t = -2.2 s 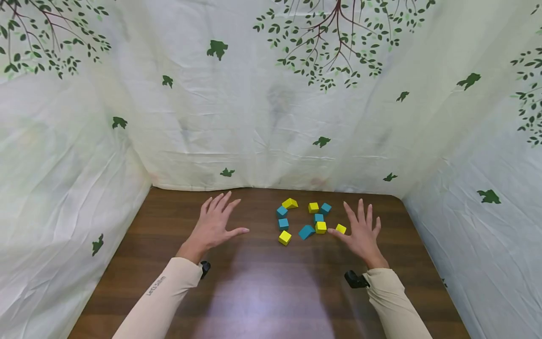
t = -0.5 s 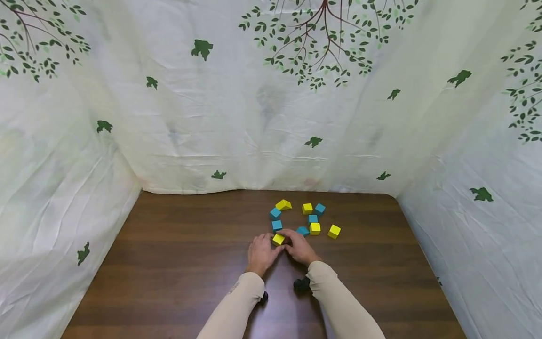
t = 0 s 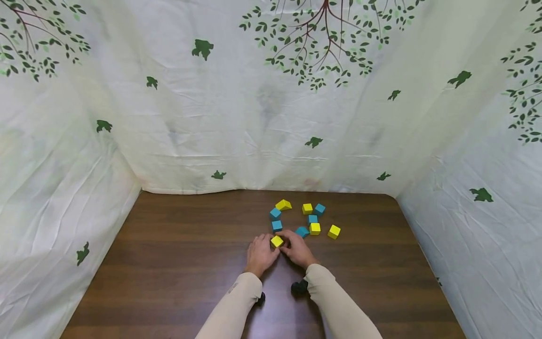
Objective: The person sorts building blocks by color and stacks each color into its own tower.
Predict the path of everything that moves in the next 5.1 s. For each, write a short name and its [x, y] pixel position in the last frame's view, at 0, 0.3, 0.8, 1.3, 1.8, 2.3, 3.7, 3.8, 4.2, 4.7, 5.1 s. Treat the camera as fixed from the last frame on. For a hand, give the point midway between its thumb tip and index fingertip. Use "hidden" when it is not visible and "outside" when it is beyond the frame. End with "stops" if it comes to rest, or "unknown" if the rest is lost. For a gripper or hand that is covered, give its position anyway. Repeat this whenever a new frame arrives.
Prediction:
yellow cube block: [277, 241] [273, 246] [249, 253] [237, 252] stops
left hand: [268, 244] [263, 247] [240, 254] [229, 254] stops
right hand: [270, 241] [266, 246] [245, 254] [233, 254] [233, 253] [233, 251] [282, 253] [292, 253] [310, 246] [311, 237] [308, 232]

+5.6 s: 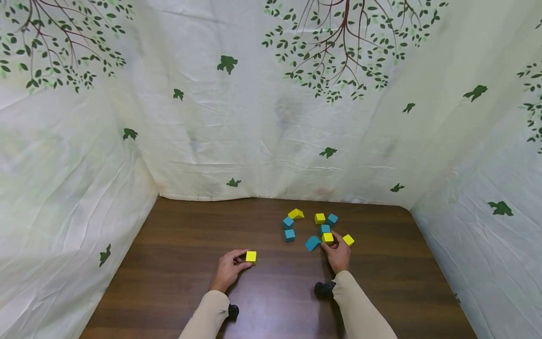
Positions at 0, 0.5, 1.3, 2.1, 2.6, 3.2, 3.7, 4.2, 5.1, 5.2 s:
yellow cube block: [328, 238] [328, 241] [325, 248] [282, 256] [269, 257] [261, 257] stops
right hand: [319, 237] [319, 241] [316, 247] [275, 256] [262, 257] [254, 257] [254, 257] [265, 257] [343, 242] [345, 243]

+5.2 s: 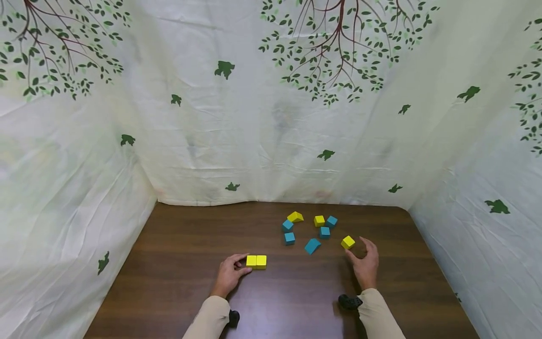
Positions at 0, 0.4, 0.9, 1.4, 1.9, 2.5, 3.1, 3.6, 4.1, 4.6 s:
yellow cube block: [348, 243] [348, 243] [348, 242] [349, 244] [344, 247] [328, 252] [306, 254] [288, 251] [268, 252] [256, 254]
right hand: [345, 244] [345, 247] [341, 244] [343, 245] [337, 248] [321, 252] [299, 254] [281, 251] [261, 252] [250, 255]

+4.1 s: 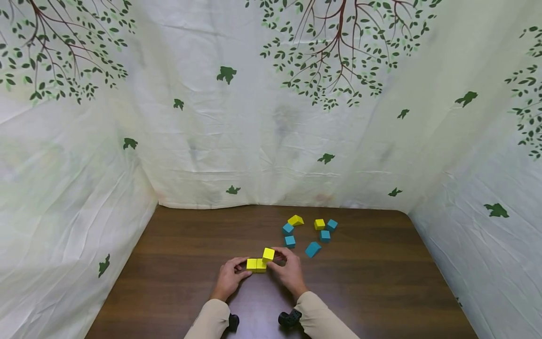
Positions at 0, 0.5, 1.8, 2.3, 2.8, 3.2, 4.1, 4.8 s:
yellow cube block: [268, 255] [257, 257] [252, 261] stops
right hand: [262, 255] [250, 257] [246, 260] [283, 251] [312, 226] [317, 220] [315, 222] [311, 225]

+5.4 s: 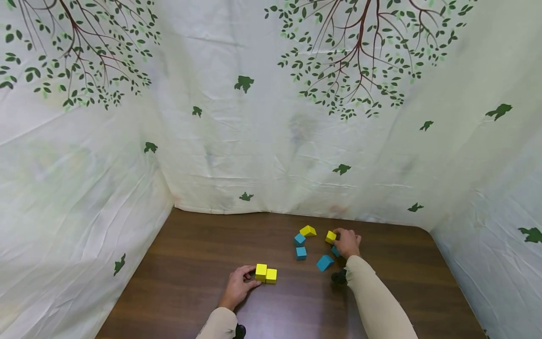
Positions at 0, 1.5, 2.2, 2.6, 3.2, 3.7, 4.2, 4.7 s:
yellow cube block: [331, 237] [314, 255] [288, 265] [278, 269] [273, 271] stops
right hand: [325, 236] [308, 254] [282, 263] [272, 266] [267, 267] [266, 268] [291, 263] [309, 236]

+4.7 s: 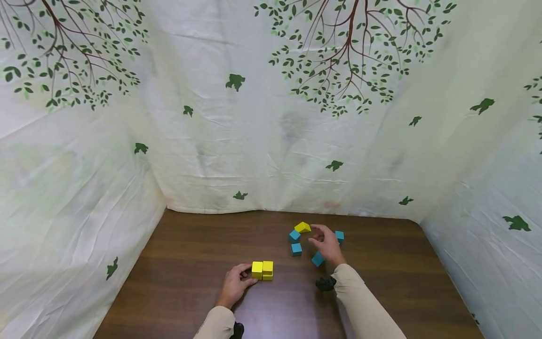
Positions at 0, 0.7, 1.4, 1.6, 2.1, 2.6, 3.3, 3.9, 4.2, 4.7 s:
yellow triangular block: [302, 228] [302, 228] [302, 229] [301, 229] [302, 231] [304, 232] [306, 233] [302, 238] [299, 242] [289, 250]
right hand: [303, 232] [303, 227] [298, 232] [297, 233] [297, 234] [298, 234] [302, 234] [299, 239] [296, 243] [286, 251]

